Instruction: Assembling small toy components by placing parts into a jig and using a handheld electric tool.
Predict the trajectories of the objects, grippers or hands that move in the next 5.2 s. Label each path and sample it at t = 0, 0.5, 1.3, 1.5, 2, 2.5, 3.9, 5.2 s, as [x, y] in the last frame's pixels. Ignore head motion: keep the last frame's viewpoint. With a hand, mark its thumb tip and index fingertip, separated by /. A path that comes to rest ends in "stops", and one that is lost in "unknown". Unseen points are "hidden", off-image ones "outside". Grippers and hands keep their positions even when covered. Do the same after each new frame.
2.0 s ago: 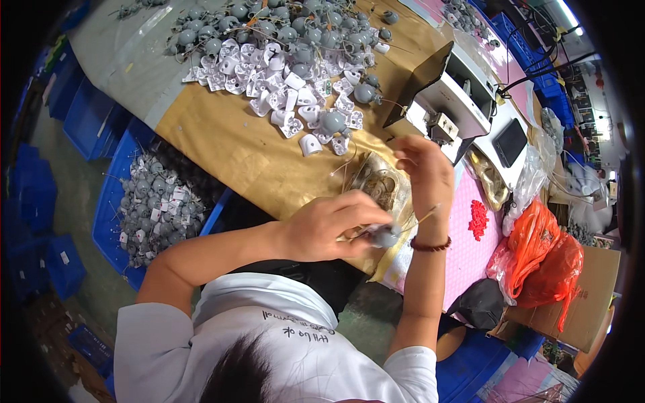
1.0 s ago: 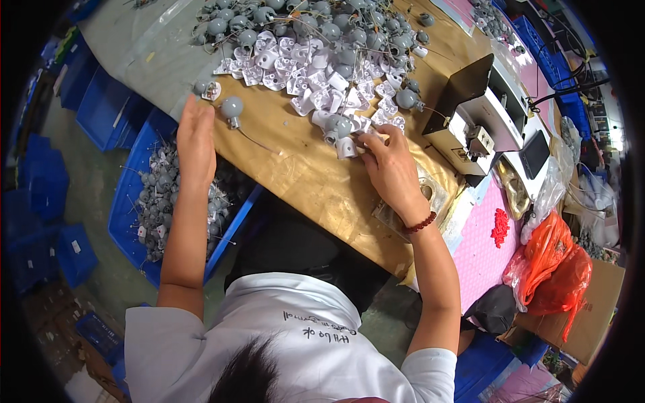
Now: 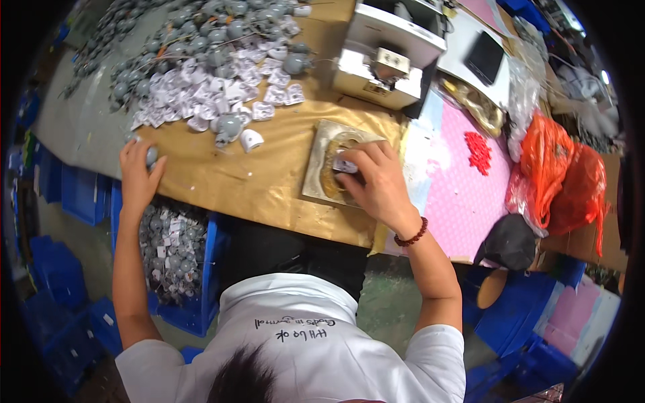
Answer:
gray ball with cord and small knob: [229, 126] [229, 126] [201, 65] [210, 88] [266, 205] [321, 254] [304, 151] [360, 153]
left hand: [154, 162]/[148, 146] [134, 219]/[134, 209] [211, 82]/[209, 49] [141, 30]/outside [264, 253]/[309, 179] [323, 285]/[345, 261] [324, 191]/[331, 174] [329, 180]/[340, 162]
right hand: [346, 177]/[346, 153] [473, 151]/[473, 140] [444, 151]/[443, 144] [370, 170]/[374, 162] [351, 174]/[349, 165] [363, 221]/[351, 183] [361, 184]/[350, 162] [361, 167]/[363, 137]

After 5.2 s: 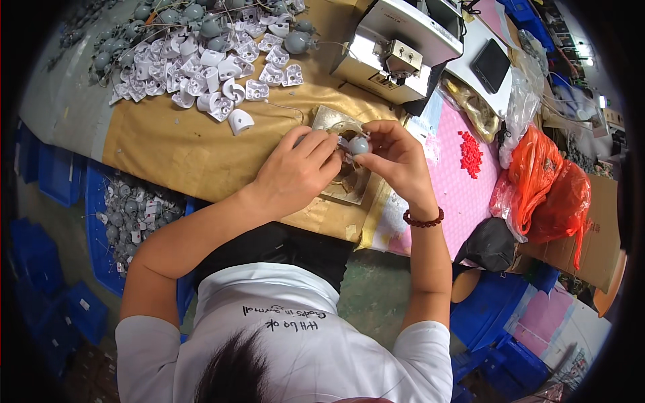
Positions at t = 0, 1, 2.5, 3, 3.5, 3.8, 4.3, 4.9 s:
white plastic shell: [343, 144] [350, 152] [352, 154] [350, 152] [348, 152] [347, 151] [349, 154] hidden
black electric screwdriver: hidden [475, 75] [543, 31] [460, 20] [479, 103] [476, 122] [465, 147] [454, 80]
left hand: [322, 171]/[335, 153] [336, 158]/[345, 138] [338, 161]/[346, 139] [338, 159]/[347, 139] [340, 157]/[343, 138] [337, 157]/[344, 140] [340, 154]/[343, 143] [336, 163]/[350, 141]
right hand: [357, 160]/[362, 129] [457, 76]/[477, 76] outside/[513, 3] [424, 6]/outside [383, 103]/[394, 112] [369, 122]/[384, 108] [369, 136]/[437, 87] [425, 118]/[437, 103]

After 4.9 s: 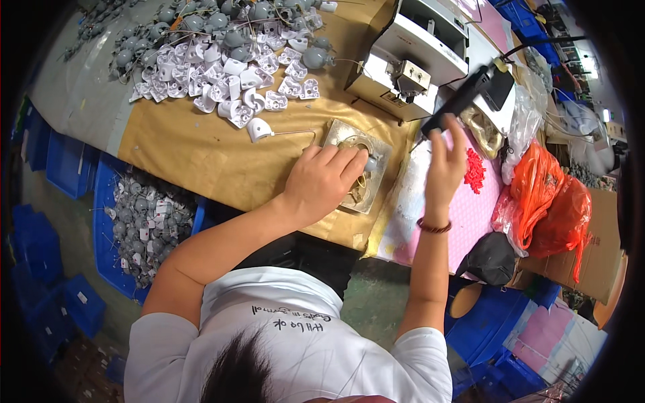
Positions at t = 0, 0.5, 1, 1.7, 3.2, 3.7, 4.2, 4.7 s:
gray ball with cord and small knob: [314, 57] [314, 57] [314, 57] [314, 57] [314, 57] [314, 57] [321, 55] [325, 10]
white plastic shell: [259, 129] [259, 129] [259, 129] [378, 169] [286, 155] [318, 157] [352, 160] [354, 162]
small red plastic insert: hidden hidden hidden hidden [469, 151] [445, 153] [408, 157] [353, 163]
left hand: [348, 173]/[362, 153] [348, 172]/[362, 154] [163, 200]/[167, 176] [365, 184]/[374, 167] [277, 169]/[281, 163] [350, 176]/[359, 168] [322, 73]/[327, 51] [331, 40]/outside
right hand: [432, 135]/[444, 120] [394, 143]/[394, 140] [409, 162]/[399, 155] [419, 178]/[409, 153] [469, 160]/[472, 151] [417, 161]/[423, 155] [354, 175]/[355, 163] [400, 144]/[410, 128]

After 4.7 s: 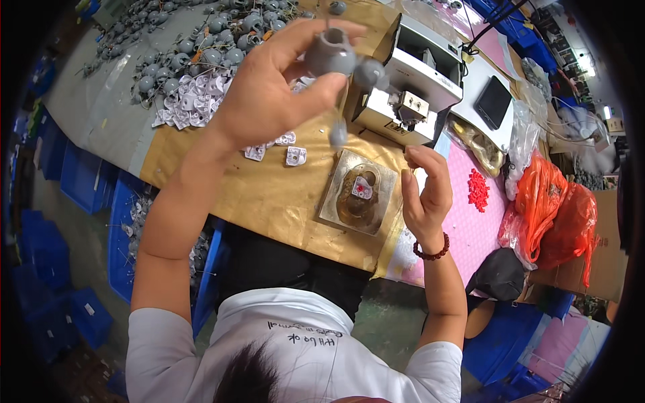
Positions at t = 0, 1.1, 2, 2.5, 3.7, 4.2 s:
gray ball with cord and small knob: [331, 54] [283, 125] [332, 171] [335, 214] [408, 176] [371, 182]
gray ball with cord and small knob: [371, 75] [298, 159] [260, 94] stops
left hand: [336, 82]/[355, 33] [279, 131]/[299, 102] [348, 183]/[356, 107] [335, 230]/[347, 199] [346, 205]/[361, 189] [342, 206]/[358, 192]
right hand: [402, 170]/[410, 154] [305, 147]/[310, 129] [392, 169]/[379, 135] [375, 205]/[369, 193] [403, 188]/[414, 169] [369, 194]/[377, 174]

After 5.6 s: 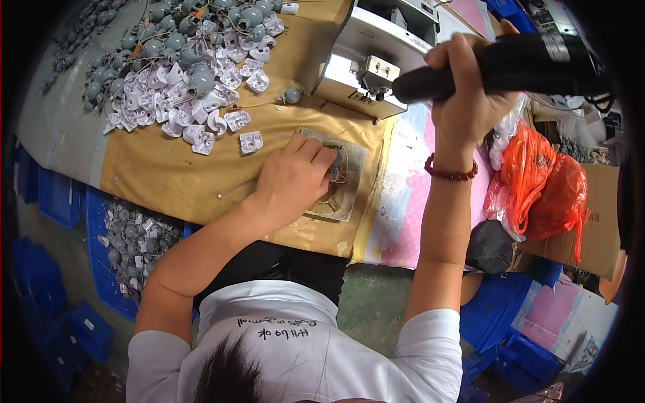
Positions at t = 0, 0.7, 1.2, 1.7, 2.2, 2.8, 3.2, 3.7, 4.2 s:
white plastic shell: [251, 142] [251, 142] [251, 142] [251, 142] [251, 142] [251, 142] [251, 142] [251, 142] [249, 156]
black electric screwdriver: [494, 69] [457, 104] [455, 152] [451, 177] [454, 109] hidden hidden hidden hidden
left hand: [323, 177]/[330, 156] [322, 175]/[328, 157] [321, 176]/[327, 160] [320, 175]/[326, 159] [318, 173]/[328, 151] [320, 177]/[328, 160] [318, 176]/[327, 162] [187, 197]/[191, 174] [242, 179]/[252, 164]
right hand: [449, 38]/[493, 18] [377, 111]/[423, 57] [348, 151]/[403, 94] [338, 164]/[387, 113] [405, 108]/[430, 80] [342, 156]/[343, 151] [358, 129]/[353, 124] [455, 173]/[457, 169] [450, 174]/[452, 169]

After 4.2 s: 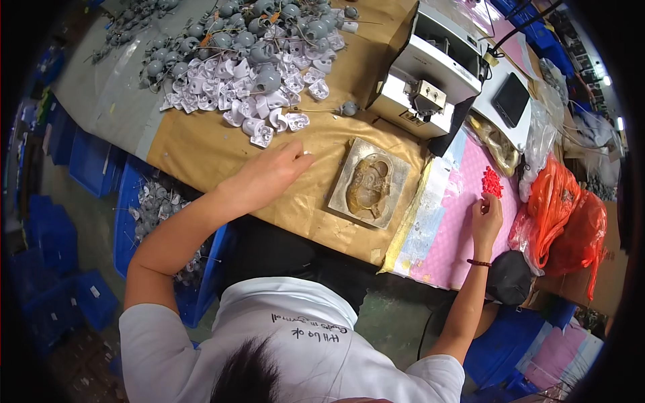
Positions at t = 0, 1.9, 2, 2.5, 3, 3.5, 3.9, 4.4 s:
gray ball with cord and small knob: [267, 79] [338, 195] [340, 197] [344, 193] [406, 197] [421, 186] [415, 169] [381, 168]
white plastic shell: [304, 155] [373, 177] [373, 177] [371, 175] [374, 177] [374, 177] [375, 177] [369, 172]
left hand: [293, 175]/[305, 162] [347, 208]/[349, 185] [347, 209]/[350, 186] [344, 200]/[352, 184] [352, 194]/[371, 177] [353, 192]/[371, 178] [353, 194]/[369, 181] [351, 193]/[364, 182]
right hand: [481, 202]/[484, 198] [385, 189]/[380, 179] [384, 190]/[378, 178] [383, 205]/[378, 186] [416, 200]/[411, 183] [422, 186]/[422, 179] [419, 180]/[415, 159] [377, 178]/[394, 169]

